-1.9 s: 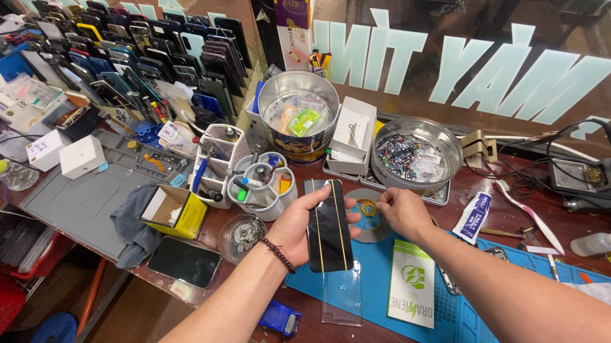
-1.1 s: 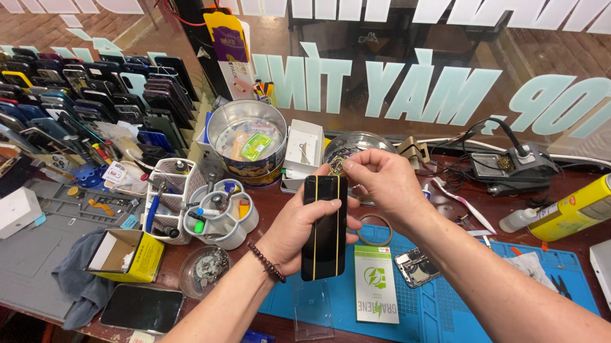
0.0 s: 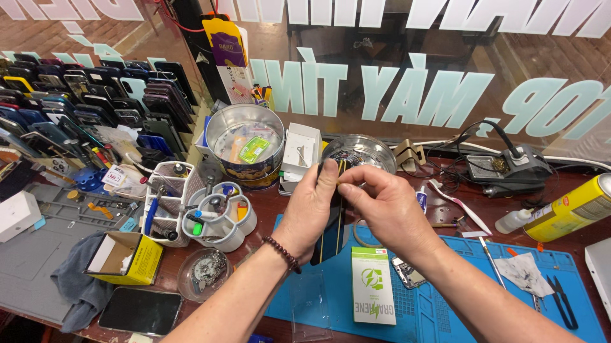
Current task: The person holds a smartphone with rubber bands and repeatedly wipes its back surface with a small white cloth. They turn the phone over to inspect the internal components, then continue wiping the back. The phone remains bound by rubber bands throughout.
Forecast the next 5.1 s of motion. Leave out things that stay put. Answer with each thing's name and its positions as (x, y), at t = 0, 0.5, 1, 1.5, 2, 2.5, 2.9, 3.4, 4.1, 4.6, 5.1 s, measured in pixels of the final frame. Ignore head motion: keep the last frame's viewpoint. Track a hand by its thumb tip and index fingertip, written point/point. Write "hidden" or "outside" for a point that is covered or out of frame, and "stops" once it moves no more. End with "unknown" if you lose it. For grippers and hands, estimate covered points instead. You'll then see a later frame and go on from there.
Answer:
black phone screen bound with rubber bands: (330, 217) (312, 162) (302, 173) (317, 181) (338, 176) (332, 188) (330, 196) (351, 167) (344, 170) (346, 179) (355, 202)
yellow rubber band: (340, 175) (303, 177) (299, 177) (316, 185) hidden hidden hidden hidden hidden hidden hidden
left hand: (329, 161)/(348, 174) (270, 111)/(310, 128) (252, 136)/(295, 146) (289, 125)/(313, 141) (290, 139)/(303, 152) (300, 157)/(311, 159) (297, 158)/(301, 157) (325, 151)/(321, 129) (337, 169)/(331, 131) (336, 165)/(345, 146) (330, 164)/(337, 152)
right hand: (343, 188)/(337, 186) (321, 233)/(310, 217) (317, 242)/(306, 201) (325, 237)/(335, 183) (359, 209)/(344, 193) (355, 212)/(336, 207) (353, 219)/(336, 214) (375, 206)/(370, 182) (361, 214)/(360, 181) (355, 165)/(355, 142) (349, 167)/(348, 161)

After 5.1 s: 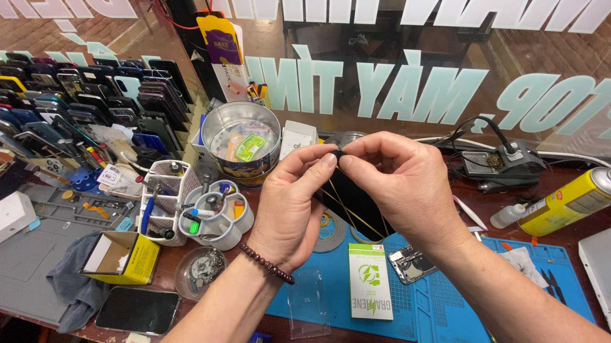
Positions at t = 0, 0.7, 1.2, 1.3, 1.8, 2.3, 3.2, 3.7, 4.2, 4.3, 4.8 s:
black phone screen bound with rubber bands: (351, 198) (342, 197) (327, 184) (328, 192) (313, 212) (265, 212) (268, 218) (290, 225) (316, 223) (318, 221) (309, 197)
yellow rubber band: hidden hidden hidden hidden hidden hidden (330, 221) (338, 214) (314, 170) (314, 171) (306, 169)
left hand: (326, 160)/(333, 148) (307, 151)/(316, 144) (299, 151)/(306, 134) (303, 159)/(312, 139) (303, 179)/(317, 171) (249, 194)/(257, 187) (266, 189)/(284, 191) (278, 202)/(290, 193) (312, 196)/(304, 169) (313, 198)/(305, 167) (299, 169)/(302, 155)
right hand: (345, 164)/(343, 157) (340, 172)/(338, 149) (330, 166)/(326, 151) (331, 162)/(325, 152) (325, 165)/(324, 168) (338, 220)/(333, 211) (333, 218)/(340, 222) (339, 209)/(342, 218) (319, 162)/(322, 171) (319, 166)/(320, 174) (317, 188)/(320, 182)

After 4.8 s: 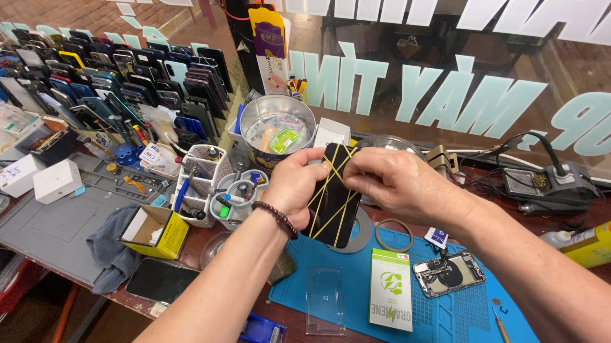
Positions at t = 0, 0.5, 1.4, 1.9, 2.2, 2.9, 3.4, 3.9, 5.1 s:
black phone screen bound with rubber bands: (336, 195) (331, 140) (337, 146) (328, 152) (337, 167) (353, 154) (381, 181) (397, 174) (395, 183)
yellow rubber band: (340, 168) (341, 135) (344, 136) (332, 138) (342, 152) hidden hidden hidden hidden
left hand: (330, 166)/(334, 153) (311, 120)/(313, 108) (314, 127)/(322, 120) (305, 131)/(313, 115) (310, 129)/(315, 132) (323, 136)/(345, 135) (343, 156)/(361, 140) (352, 172)/(365, 162) (347, 169)/(358, 166)
right hand: (349, 187)/(352, 181) (338, 195)/(357, 188) (357, 218)/(369, 206) (371, 196)/(368, 172) (366, 197)/(357, 182) (381, 164)/(376, 148) (378, 213)/(389, 136) (407, 206)/(425, 146) (393, 208)/(425, 145)

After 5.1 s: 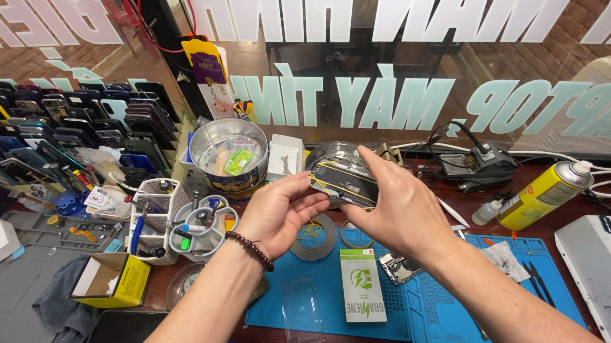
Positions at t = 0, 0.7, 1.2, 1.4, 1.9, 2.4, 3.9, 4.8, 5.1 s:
black phone screen bound with rubber bands: (347, 185) (348, 184) (345, 186) (352, 188) (359, 198) (358, 205) (377, 192) (372, 207) (370, 211)
left hand: (303, 180)/(313, 175) (302, 181)/(312, 174) (301, 181)/(312, 173) (301, 171)/(316, 162) (328, 159)/(331, 163) (331, 169)/(333, 175) (359, 173)/(362, 170) (346, 169)/(349, 169) (354, 175)/(360, 168)
right hand: (349, 209)/(366, 145) (348, 217)/(361, 153) (351, 226)/(365, 157) (354, 224)/(373, 160) (368, 230)/(378, 170) (365, 237)/(375, 179) (379, 194)/(370, 178) (373, 200)/(363, 189) (375, 196)/(366, 178)

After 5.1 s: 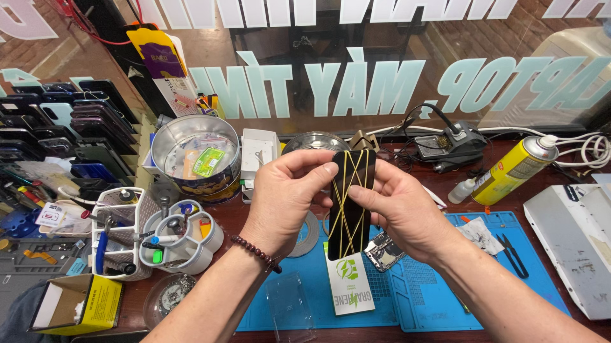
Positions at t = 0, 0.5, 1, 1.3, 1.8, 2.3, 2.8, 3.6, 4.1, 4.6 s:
black phone screen bound with rubber bands: (350, 204) (353, 208) (355, 208) (325, 231) (339, 224) (368, 208) (407, 209) (443, 207) (467, 202) (482, 209)
small white cloth: (480, 235) (480, 235) (480, 235) (480, 235) (461, 235) (481, 221) (456, 208) (547, 158) (515, 140) (526, 131)
left hand: (331, 169)/(337, 160) (331, 169)/(337, 158) (300, 155)/(321, 163) (326, 189)/(345, 200) (324, 178)/(361, 198) (355, 168)/(393, 185) (398, 167)/(429, 189) (431, 165)/(461, 183) (449, 156)/(501, 172) (450, 153)/(518, 169)
right hand: (355, 188)/(344, 170) (354, 187)/(341, 168) (356, 182)/(343, 170) (332, 207)/(323, 215) (477, 252)/(470, 237) (487, 220)/(484, 224) (463, 204)/(449, 197) (538, 151)/(538, 141) (512, 143)/(511, 137) (511, 131)/(511, 125)

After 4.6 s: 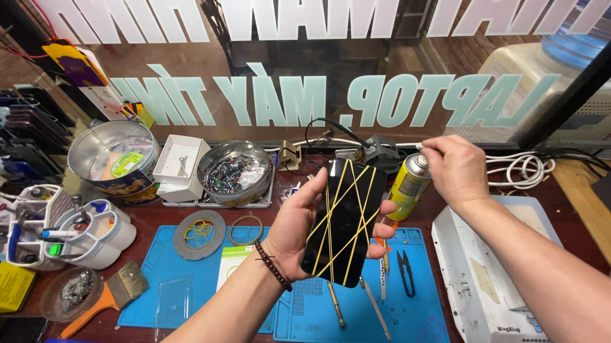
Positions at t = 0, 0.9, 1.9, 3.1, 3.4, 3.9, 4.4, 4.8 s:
black phone screen bound with rubber bands: (344, 223) (349, 211) (342, 203) (351, 211) (357, 220) (352, 218) (339, 219) (335, 222)
small white cloth: (421, 149) (380, 207) (420, 172) (416, 152) (378, 176) (382, 178) (417, 155) (417, 153)
left hand: (320, 167)/(380, 186) (334, 162)/(371, 178) (318, 157)/(367, 169) (345, 174)/(373, 189) (366, 187)/(370, 182) (373, 198)/(359, 180) (328, 182)/(366, 195) (329, 190)/(361, 200)
right hand: (421, 147)/(423, 141) (353, 211)/(353, 204) (422, 156)/(416, 159) (415, 149)/(414, 143) (365, 160)/(360, 151) (374, 157)/(372, 158) (418, 152)/(419, 146) (416, 158)/(415, 151)

